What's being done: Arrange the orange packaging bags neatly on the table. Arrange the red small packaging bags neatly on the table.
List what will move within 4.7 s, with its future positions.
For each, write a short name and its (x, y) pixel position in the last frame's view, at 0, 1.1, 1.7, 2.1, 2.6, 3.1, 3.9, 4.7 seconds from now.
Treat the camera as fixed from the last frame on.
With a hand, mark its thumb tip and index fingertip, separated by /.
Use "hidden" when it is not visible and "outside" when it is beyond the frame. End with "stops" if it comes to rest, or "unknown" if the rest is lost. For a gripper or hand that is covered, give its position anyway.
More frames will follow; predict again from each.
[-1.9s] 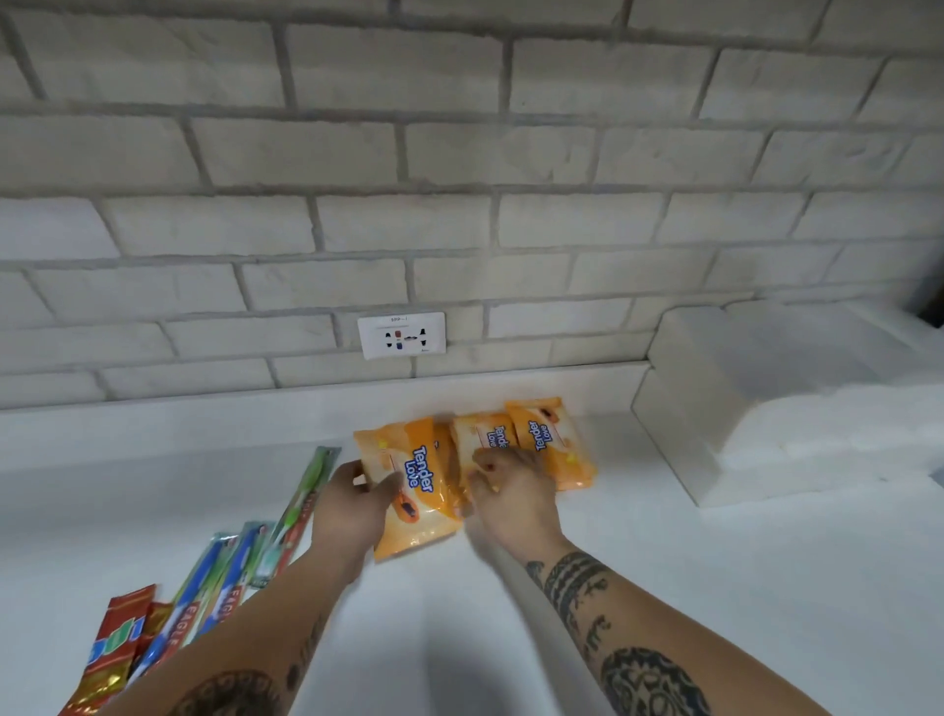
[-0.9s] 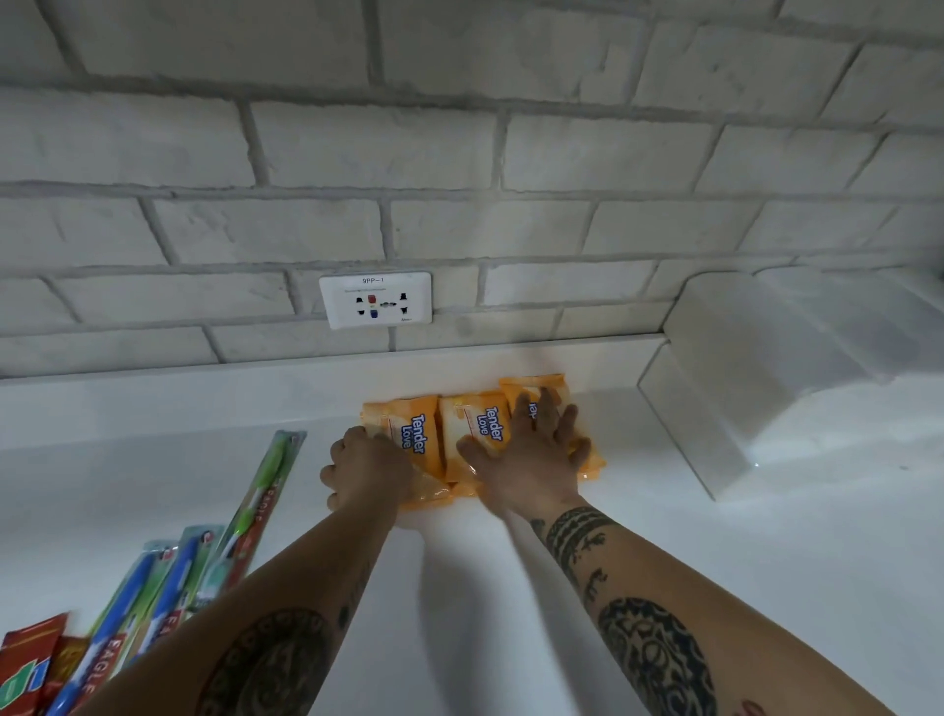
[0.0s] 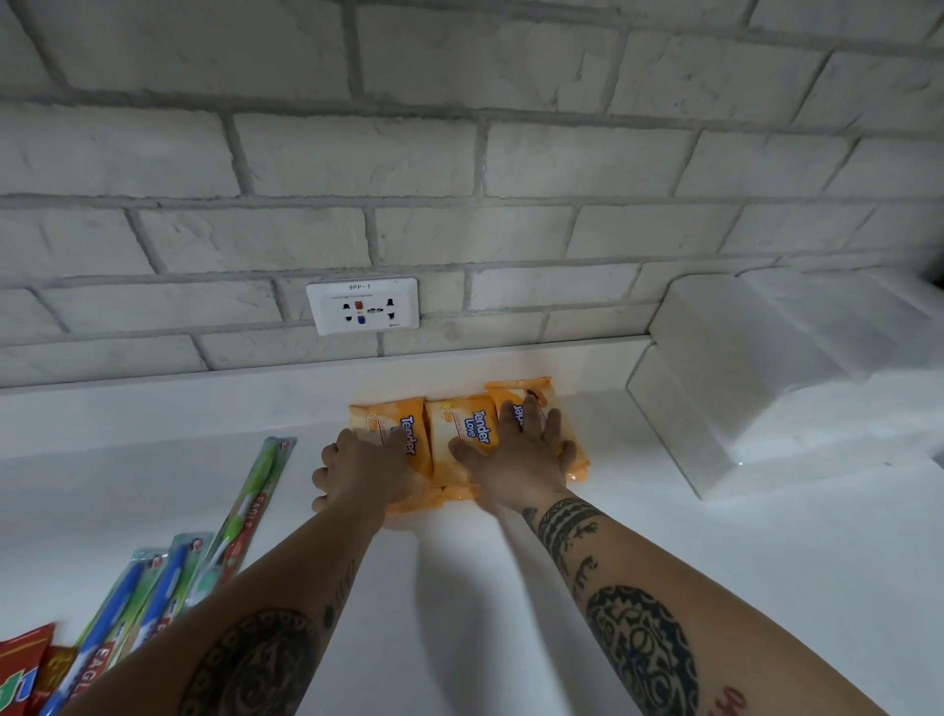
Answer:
red toothpaste sachet: hidden outside outside outside outside outside (201, 675) (258, 513)
green toothbrush package: (246, 514) (246, 584) outside outside outside outside stops
left hand: (398, 425)/(354, 444) (193, 666)/(194, 650) outside/(241, 699) outside outside outside (192, 659)/(198, 657) (224, 542)/(253, 514)
right hand: (456, 437)/(511, 400) (370, 645)/(375, 589) outside/(298, 704) outside outside outside outside (263, 551)/(264, 511)

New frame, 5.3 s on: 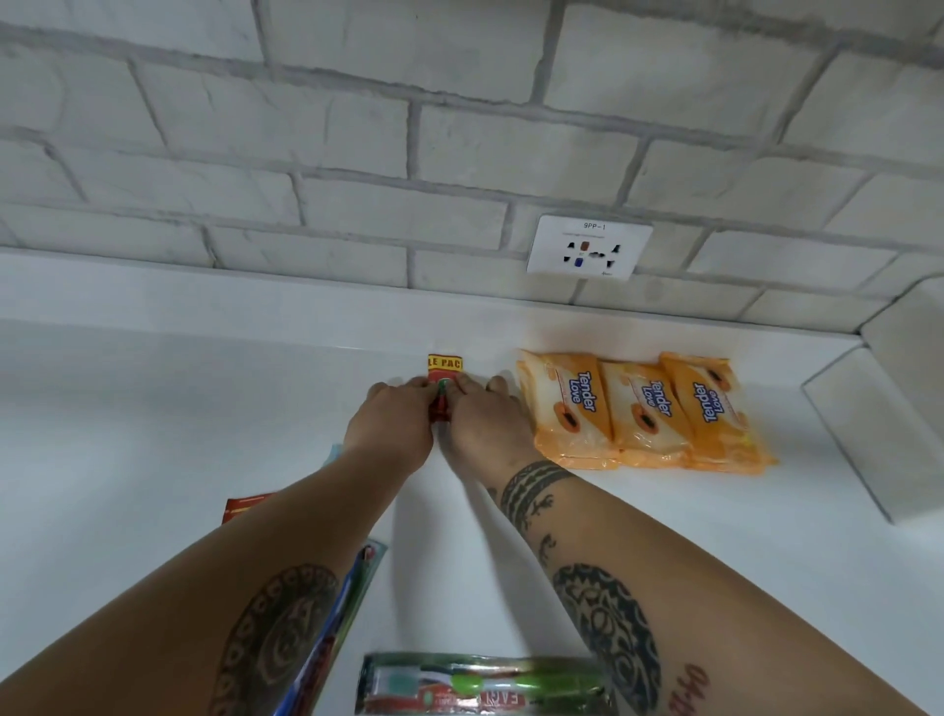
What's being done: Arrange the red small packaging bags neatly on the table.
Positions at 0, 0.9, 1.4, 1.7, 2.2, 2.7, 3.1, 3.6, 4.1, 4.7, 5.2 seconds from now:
red toothpaste sachet: (444, 385) (444, 381) (444, 381) (444, 381) (444, 381) (444, 381) (444, 381) (444, 381) (444, 381) (422, 382) (420, 382)
red toothpaste sachet: (245, 506) (268, 528) (278, 576) (269, 624) (377, 556) (408, 531) (429, 547) (428, 445) (442, 399) (447, 383) (450, 382)
blue toothbrush package: (333, 632) (307, 632) (380, 654) (416, 668) (448, 662) stops
left hand: (419, 399)/(438, 383) (275, 553)/(272, 506) (269, 634)/(268, 552) (266, 612)/(274, 585) (360, 509)/(348, 503) (389, 576)/(388, 562) (426, 541)/(421, 536) (417, 446)/(415, 416) (423, 405)/(438, 380) (419, 404)/(427, 383) (420, 403)/(428, 378)
right hand: (446, 412)/(449, 389) (316, 611)/(326, 529) (375, 682)/(383, 605) (403, 704)/(434, 649) (403, 549)/(398, 566) (450, 529)/(452, 522) (441, 520)/(430, 527) (441, 433)/(457, 423) (477, 393)/(478, 378) (444, 393)/(445, 385) (448, 392)/(451, 382)

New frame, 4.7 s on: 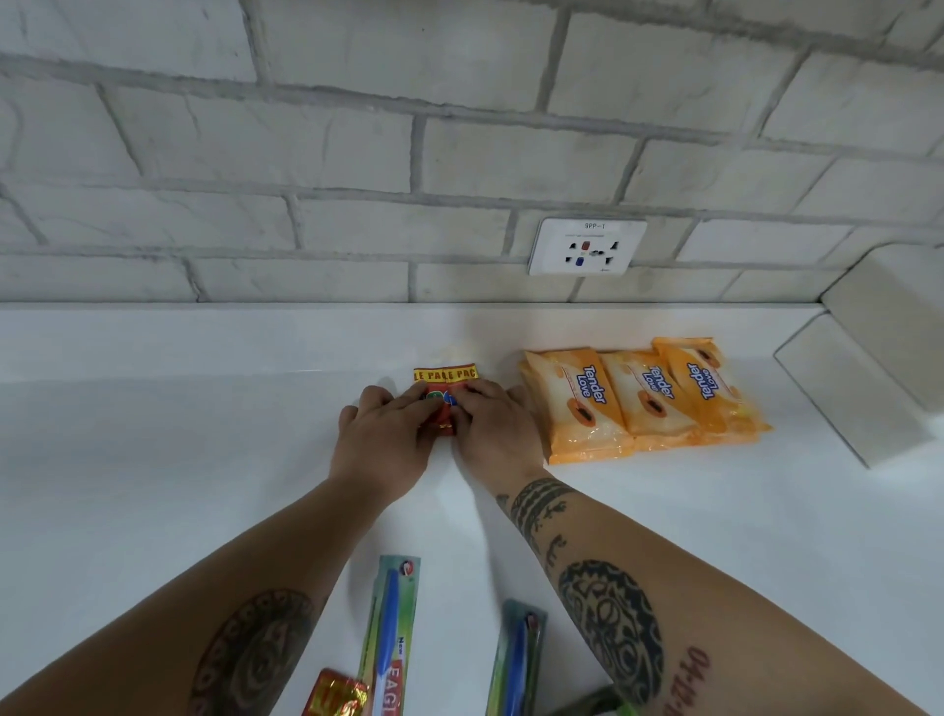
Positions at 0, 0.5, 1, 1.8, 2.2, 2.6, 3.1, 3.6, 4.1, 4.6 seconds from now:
red toothpaste sachet: (335, 697) (335, 697) (335, 697) (323, 706) (306, 667) (456, 556) (517, 514) (501, 513) (471, 500) (396, 470)
left hand: (433, 419)/(436, 396) (435, 418)/(437, 390) (420, 430)/(432, 395) outside/(338, 692) outside/(318, 670) (496, 661)/(494, 482) (524, 575)/(514, 533) (505, 529)/(494, 540) (469, 525)/(457, 507) (395, 476)/(371, 438)
right hand: (457, 404)/(453, 396) (460, 403)/(459, 391) (471, 414)/(467, 402) (411, 669)/(421, 603) (436, 714)/(434, 638) (478, 564)/(469, 597) (544, 520)/(547, 569) (525, 479)/(503, 500) (474, 453)/(474, 491) (453, 472)/(454, 445)

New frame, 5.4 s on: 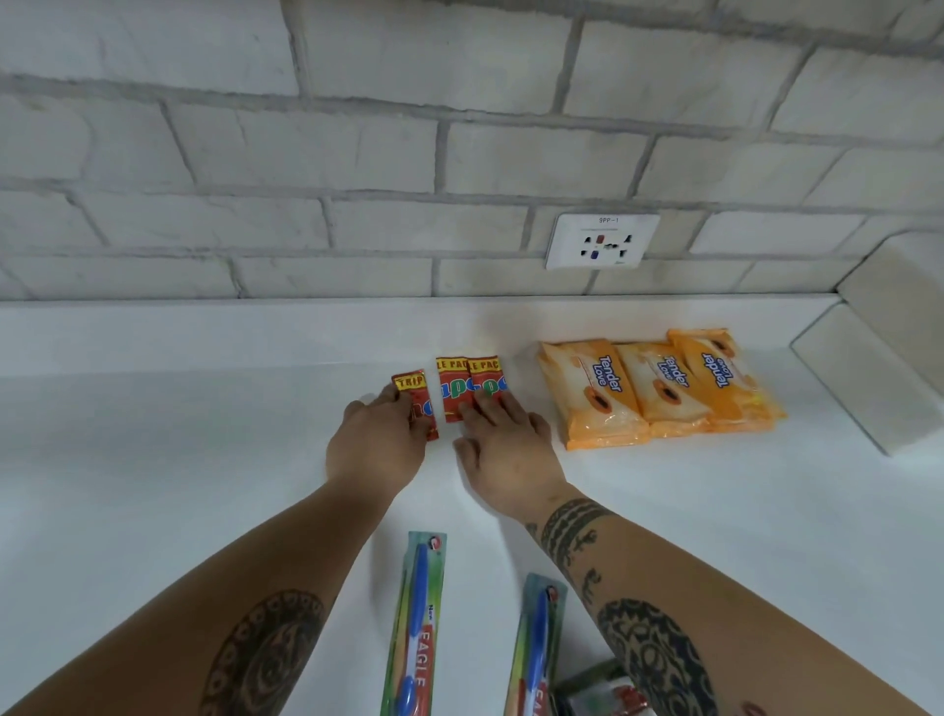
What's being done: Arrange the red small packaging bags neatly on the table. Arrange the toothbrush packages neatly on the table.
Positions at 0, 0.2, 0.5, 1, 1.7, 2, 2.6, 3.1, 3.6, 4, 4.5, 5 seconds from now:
red toothpaste sachet: (416, 404) (419, 395) (426, 390) stops
blue toothbrush package: (415, 630) (415, 630) (415, 630) (415, 630) (415, 630) (408, 665) (426, 606) (641, 546) (611, 624) (488, 619) (353, 536) (328, 452)
left hand: (418, 410)/(412, 407) (423, 405)/(416, 393) (428, 399)/(419, 376) (430, 398)/(420, 370) (433, 416)/(422, 389) (463, 554)/(406, 551) (421, 647)/(402, 644) (656, 603)/(652, 560) (640, 678)/(627, 665) (522, 703)/(493, 617) (358, 555)/(336, 527) (304, 467)/(316, 439)
right hand: (463, 437)/(466, 400) (462, 438)/(467, 404) (460, 438)/(464, 402) (464, 434)/(473, 393) (477, 457)/(482, 398) (497, 514)/(502, 458) (554, 676)/(528, 591) (726, 674)/(726, 670) outside (522, 689)/(508, 609) (377, 595)/(346, 562) (320, 467)/(321, 424)

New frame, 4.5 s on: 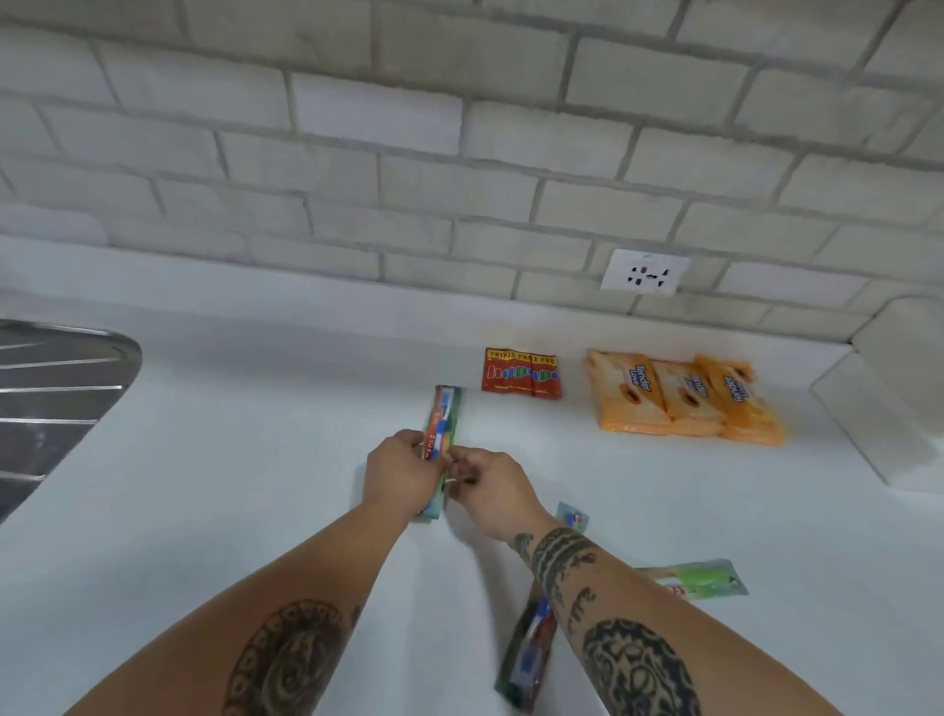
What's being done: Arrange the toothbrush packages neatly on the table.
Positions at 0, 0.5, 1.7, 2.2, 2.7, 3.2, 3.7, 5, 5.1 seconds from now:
blue toothbrush package: (437, 450) (421, 401) (414, 385) (419, 393) (419, 393) (419, 393) (419, 393) (404, 376) (403, 374)
blue toothbrush package: (540, 613) (540, 613) (540, 613) (532, 596) (518, 589) (594, 511) (524, 475) (370, 417) (375, 407)
left hand: (443, 455)/(427, 439) (405, 403)/(414, 388) (402, 388)/(413, 368) (573, 571)/(535, 558) (543, 586)/(516, 592) (559, 512)/(562, 494) (530, 473)/(510, 464) (368, 393)/(370, 381) (373, 383)/(376, 377)
right hand: (453, 484)/(434, 460) (418, 402)/(420, 376) (451, 395)/(459, 370) (612, 531)/(600, 503) (640, 608)/(626, 570) (666, 508)/(668, 504) (580, 508)/(583, 506) (406, 412)/(408, 379) (405, 414)/(409, 379)

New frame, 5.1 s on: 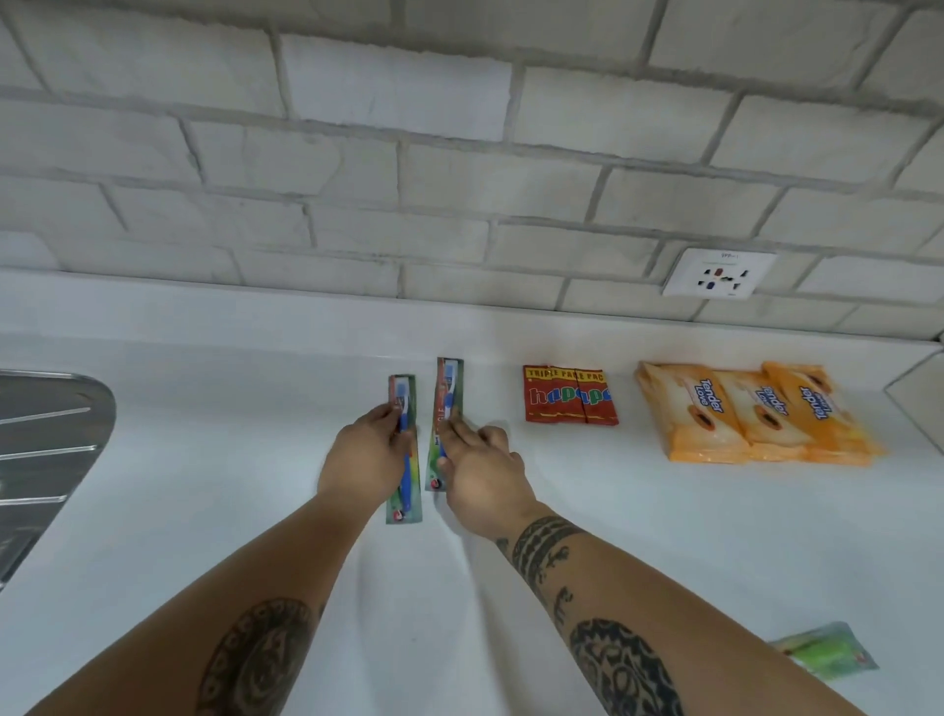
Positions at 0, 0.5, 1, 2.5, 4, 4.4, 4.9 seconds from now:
green toothbrush package: (814, 654) (814, 654) (814, 654) (908, 699) (504, 496) (487, 443) (471, 425)
blue toothbrush package: (403, 447) (415, 424) (412, 423) (416, 417) stops
left hand: (401, 424)/(402, 412) (411, 402)/(416, 387) (408, 393)/(410, 384) (776, 629)/(740, 535) (431, 479)/(438, 459) (437, 440)/(448, 412) (439, 430)/(446, 400)
right hand: (445, 461)/(443, 415) (444, 457)/(443, 418) (451, 450)/(453, 407) (864, 700)/(885, 674) (493, 491)/(508, 480) (479, 436)/(496, 434) (470, 426)/(464, 408)

